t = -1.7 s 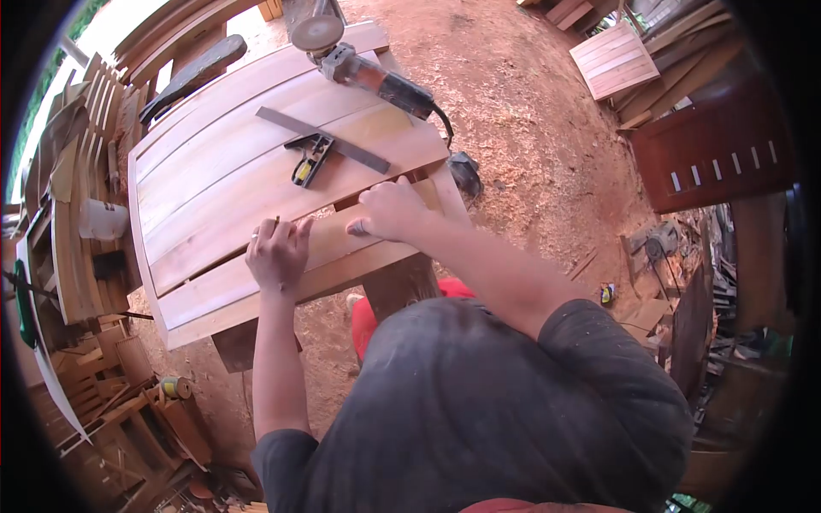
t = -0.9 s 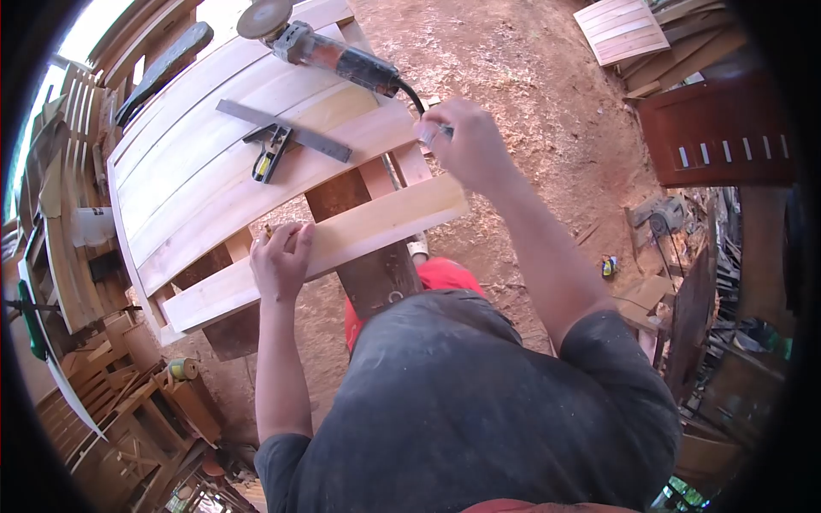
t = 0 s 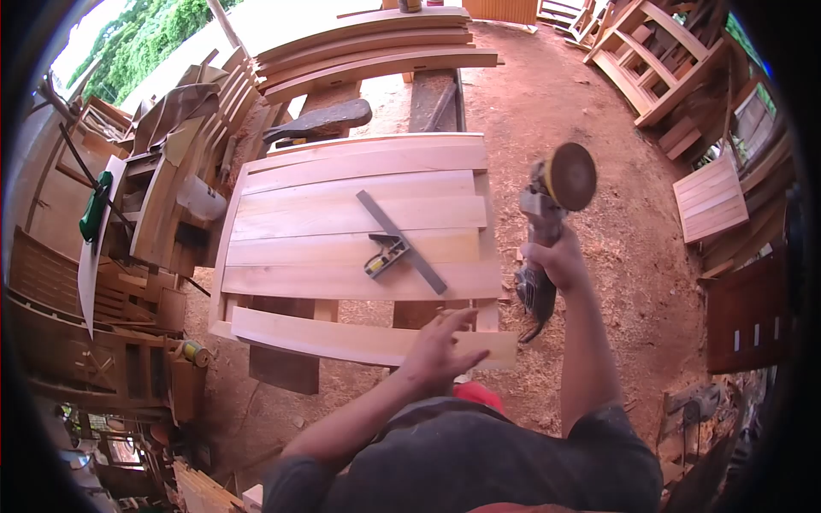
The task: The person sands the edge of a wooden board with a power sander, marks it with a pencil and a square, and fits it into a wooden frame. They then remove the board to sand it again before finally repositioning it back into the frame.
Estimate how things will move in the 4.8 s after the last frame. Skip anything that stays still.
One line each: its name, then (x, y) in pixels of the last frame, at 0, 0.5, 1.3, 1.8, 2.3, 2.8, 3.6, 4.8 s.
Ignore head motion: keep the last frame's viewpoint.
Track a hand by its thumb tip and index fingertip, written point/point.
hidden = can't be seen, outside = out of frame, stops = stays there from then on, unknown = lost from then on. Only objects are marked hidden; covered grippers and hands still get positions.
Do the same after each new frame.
orange and black disc sander: (544, 237) (597, 361) (553, 379) (551, 377) (550, 379) (550, 375) (550, 378) (591, 343)
narrow pale wooden board: (366, 344) (366, 344) (381, 341) (383, 345) (389, 348) (394, 348) (403, 348) (385, 346)
left hand: (485, 352)/(473, 311) (565, 426)/(562, 410) (458, 325)/(453, 322) (463, 326)/(455, 325) (462, 326)/(455, 324) (461, 327)/(454, 324) (463, 326)/(456, 324) (569, 397)/(545, 403)
right hand: (528, 247)/(534, 233) (610, 348)/(594, 342) (544, 390)/(556, 353) (541, 389)/(554, 353) (540, 389)/(555, 353) (540, 387)/(554, 353) (541, 388)/(555, 354) (582, 342)/(605, 319)

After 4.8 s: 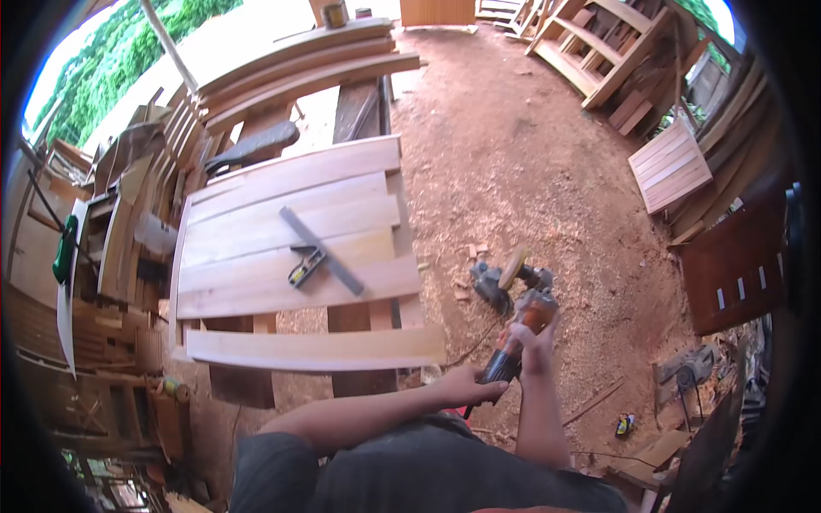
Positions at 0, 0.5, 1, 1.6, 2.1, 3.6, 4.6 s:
orange and black disc sander: (523, 327) (488, 315) (490, 271) (361, 203) (343, 204) (358, 209) (358, 209)
narrow pale wooden board: (312, 350) (312, 350) (292, 351) (277, 350) (274, 351) (261, 340) (300, 335)
yellow pencil: hidden hidden (311, 324) (303, 320) (302, 323) (246, 320) (235, 321)
left hand: (509, 387)/(489, 396) (511, 385)/(474, 388) (343, 332)/(334, 328) (325, 330)/(320, 337) (322, 333)/(317, 342) (266, 353)/(255, 315) (269, 349)/(258, 318)
right hand: (515, 327)/(543, 300) (479, 326)/(483, 303) (479, 287)/(482, 275) (362, 224)/(361, 196) (363, 229)/(360, 193) (369, 343)/(382, 311) (405, 334)/(439, 322)

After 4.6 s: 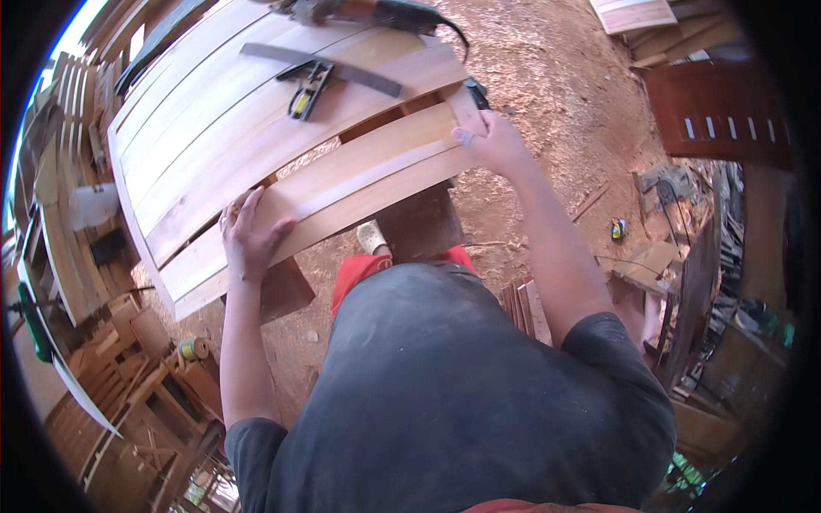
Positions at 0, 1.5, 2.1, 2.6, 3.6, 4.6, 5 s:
orange and black disc sander: (359, 12) (359, 12) (359, 12) (359, 12) (348, 6) (594, 118) (571, 59)
wide pinkish wooden board: (295, 141) (283, 142) (299, 140) (281, 145) (296, 161) (293, 139) (280, 177)
yellow pencil: (232, 212) hidden (189, 202) hidden hidden (182, 193) hidden
left hand: (293, 220)/(260, 190) (230, 193)/(200, 179) (235, 190)/(203, 178) (219, 187)/(204, 186) (215, 177)/(205, 184) (213, 178)/(206, 182) (214, 177)/(198, 185)
right hand: (456, 133)/(479, 116) (455, 117)/(486, 74) (459, 108)/(466, 80) (462, 102)/(466, 81) (362, 33)/outside (579, 125)/(582, 122) (564, 62)/(563, 69)

